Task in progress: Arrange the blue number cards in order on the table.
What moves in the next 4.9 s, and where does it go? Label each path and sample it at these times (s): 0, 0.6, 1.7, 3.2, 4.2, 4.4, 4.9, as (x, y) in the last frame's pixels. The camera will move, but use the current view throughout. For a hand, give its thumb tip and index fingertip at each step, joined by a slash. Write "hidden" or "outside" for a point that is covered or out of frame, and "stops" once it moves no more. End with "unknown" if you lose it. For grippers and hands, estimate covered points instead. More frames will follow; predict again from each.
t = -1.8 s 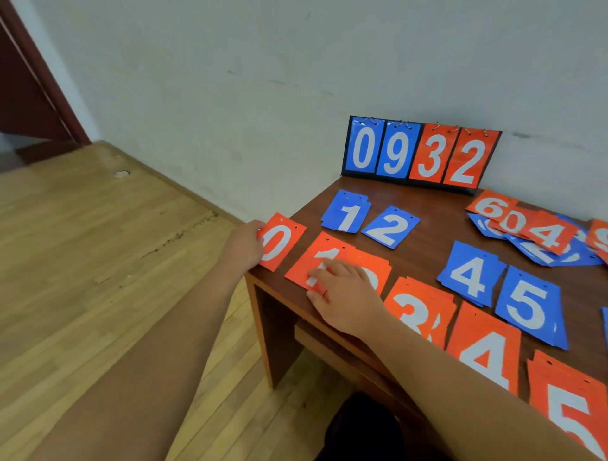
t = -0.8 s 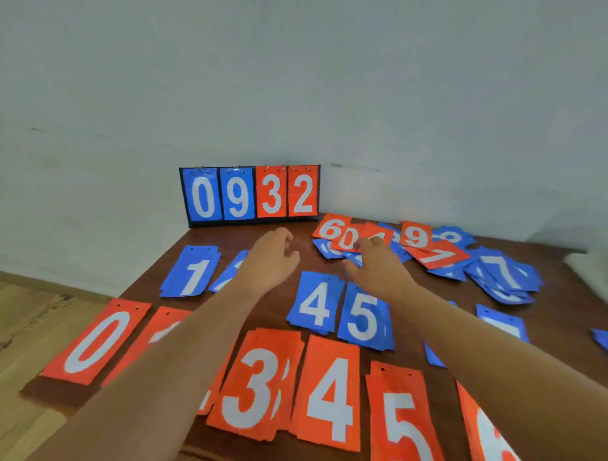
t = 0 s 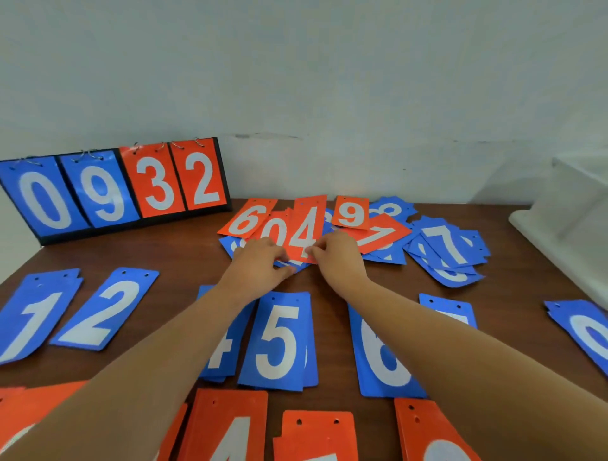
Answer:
red 4 card: (306, 228) (297, 238) hidden outside (225, 460) (232, 454) outside
red 1 card: (376, 234) (381, 230) (289, 334) outside outside stops
left hand: (294, 263)/(288, 258) (296, 243)/(286, 236) (293, 374)/(285, 342) outside outside/(194, 437) outside/(207, 454) (256, 317)/(257, 302)
right hand: (310, 244)/(314, 250) (356, 245)/(365, 233) (331, 412)/(329, 370) outside (222, 446)/(243, 434) (235, 444)/(262, 422) (320, 318)/(333, 303)

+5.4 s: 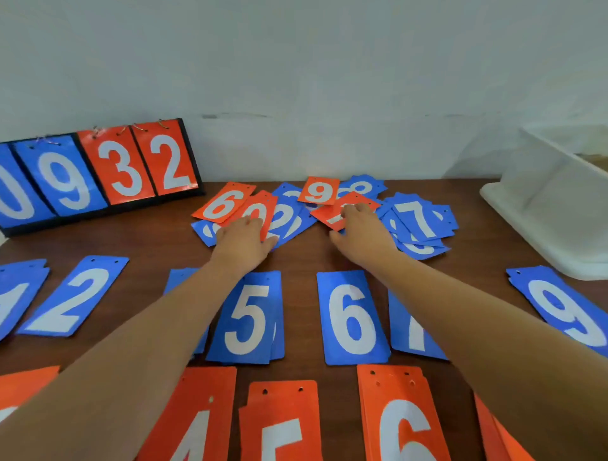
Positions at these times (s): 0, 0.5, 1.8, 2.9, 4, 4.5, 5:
stack of red 2 cards: (19, 394) (19, 394) (19, 394) (19, 394) (19, 394) (40, 418) (24, 442)
red 0 card: (255, 215) (271, 216) (367, 392) outside outside outside outside
red 1 card: (342, 213) (334, 209) (277, 371) (38, 409) outside outside outside
left hand: (274, 234)/(259, 216) (268, 217)/(262, 221) (319, 446)/(311, 422) outside outside outside (56, 325)/(66, 311)
right hand: (334, 230)/(344, 215) (355, 213)/(357, 215) (422, 423)/(403, 424) outside outside outside (117, 321)/(151, 292)

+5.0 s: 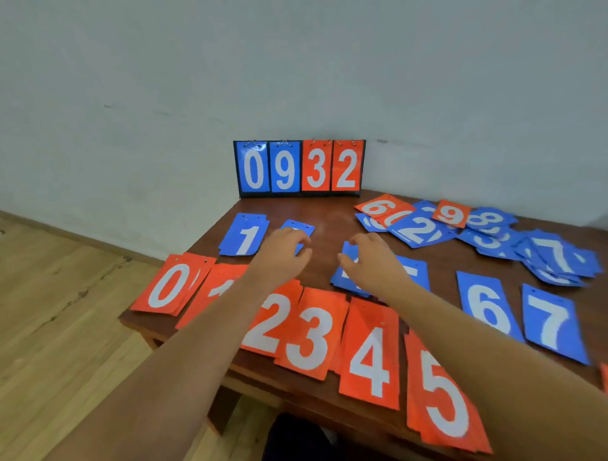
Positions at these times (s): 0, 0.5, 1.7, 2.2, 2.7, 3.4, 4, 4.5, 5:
blue 2 card: (416, 229) (422, 226) (456, 222) (440, 267) (395, 278) (328, 246) (294, 240) hidden hidden
blue 2 card: hidden hidden (508, 232) (527, 291) (428, 305) (339, 258) (297, 237) stops
blue 0 card: hidden hidden hidden hidden (432, 233) (432, 233) (432, 233) (432, 233) (421, 216)
left hand: (307, 248)/(309, 243) (393, 234)/(397, 225) (453, 229)/(450, 223) (431, 285)/(432, 267) (408, 297)/(401, 272) (317, 251)/(312, 245) (276, 232)/(279, 234) (350, 219)/(352, 219) (400, 206)/(396, 216)
right hand: (340, 256)/(353, 246) (408, 243)/(418, 229) (505, 230)/(508, 244) (523, 286)/(513, 284) (428, 282)/(433, 285) (355, 259)/(362, 266) (309, 239)/(315, 232) (390, 221)/(397, 222) (432, 221)/(435, 227)

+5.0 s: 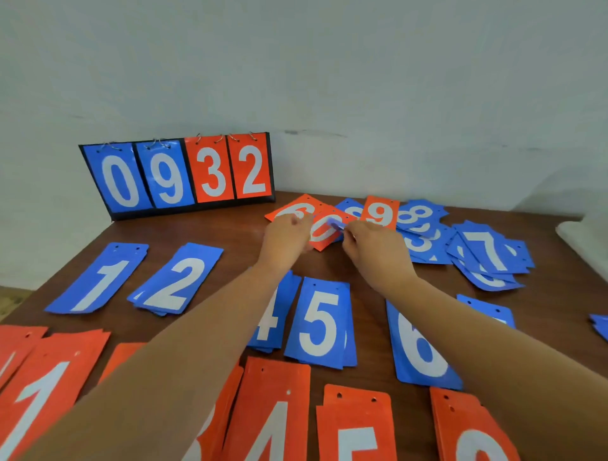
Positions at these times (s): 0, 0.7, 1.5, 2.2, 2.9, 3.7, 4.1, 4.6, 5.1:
blue 0 card: (338, 224) (274, 234) (283, 270) (176, 355) outside outside (45, 322) (5, 313) (42, 272)
red 0 card: (323, 228) (319, 229) (339, 288) (256, 360) (85, 373) outside outside outside outside
left hand: (309, 215)/(307, 228) (257, 242)/(258, 239) (304, 312)/(298, 293) (146, 402)/(160, 380) outside outside outside outside outside/(9, 267)
right hand: (348, 232)/(354, 238) (311, 242)/(318, 236) (375, 335)/(365, 326) (274, 365)/(266, 372) (107, 359)/(109, 366) outside/(18, 355) (40, 338)/(58, 340) (3, 323)/(21, 336) (64, 309)/(79, 279)

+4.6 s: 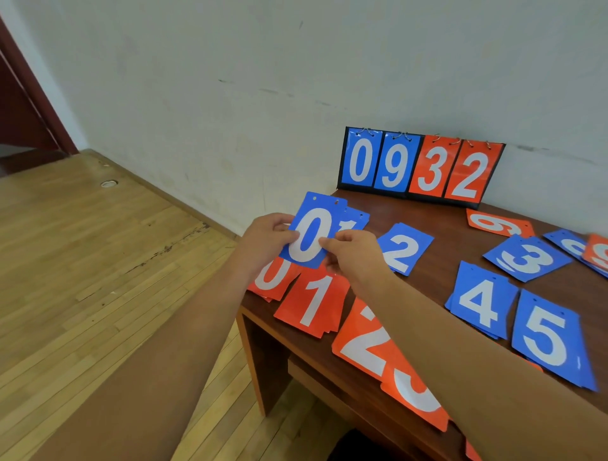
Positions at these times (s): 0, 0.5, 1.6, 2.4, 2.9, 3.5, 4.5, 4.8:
blue 0 card: (313, 230) (307, 211) (324, 224) stops
stack of blue 1 cards: (350, 224) (344, 225) hidden (364, 238) stops
blue 3 card: (527, 258) (527, 258) (527, 258) (542, 251) (572, 246) (598, 262) outside outside
left hand: (296, 229)/(296, 221) (289, 211)/(292, 201) (400, 214)/(401, 213) (516, 242)/(507, 240) (549, 245)/(542, 246) (588, 280)/(578, 265) outside outside
right hand: (323, 236)/(326, 249) (323, 241)/(327, 224) (436, 239)/(448, 227) (540, 277)/(535, 265) outside outside outside outside

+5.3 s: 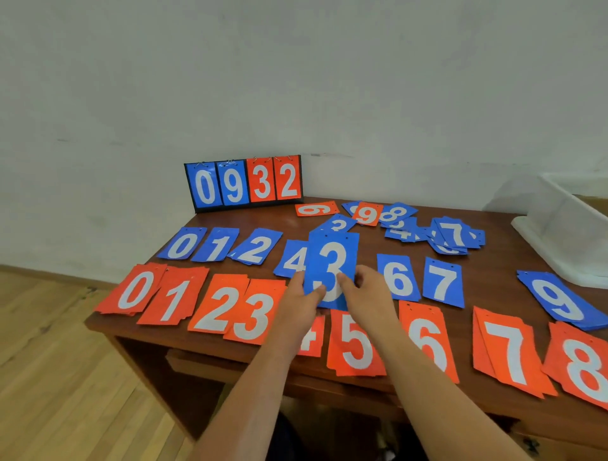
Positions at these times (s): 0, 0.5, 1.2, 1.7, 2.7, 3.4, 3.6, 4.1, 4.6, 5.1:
blue 3 card: (323, 269) (242, 235) (285, 250) (288, 255) hidden hidden hidden hidden hidden hidden
blue 3 card: (332, 269) (244, 235) (287, 249) (291, 254) (291, 254) (291, 254) (291, 254) (291, 254) (291, 254) hidden
blue 3 card: (334, 226) (334, 226) (334, 226) (334, 226) (337, 224) (330, 209) (333, 216) (341, 218) (310, 249) (287, 251)
stack of blue 4 cards: (295, 259) (294, 259) (319, 263) (322, 260) (322, 266) stops
stack of blue 5 cards: (335, 267) (338, 264) (360, 264) (361, 263) (356, 263) stops
red 9 card: (368, 214) (368, 214) (368, 214) (368, 214) (368, 214) (369, 207) (371, 194) (326, 223) (260, 230) (247, 234)
left hand: (325, 281)/(316, 270) (236, 245)/(230, 241) (275, 252)/(268, 242) (314, 291)/(311, 280) (334, 225)/(325, 221) (322, 206)/(320, 206) (327, 215)/(329, 210) (329, 233)/(324, 226) (260, 240)/(262, 240) (244, 241)/(239, 239)
right hand: (338, 270)/(348, 286) (287, 263)/(289, 251) (308, 271)/(308, 255) (308, 269)/(315, 255) (369, 234)/(376, 229) (381, 215)/(379, 217) (387, 199)/(385, 201) (348, 241)/(344, 232) (312, 238)/(312, 242) (292, 244)/(301, 241)

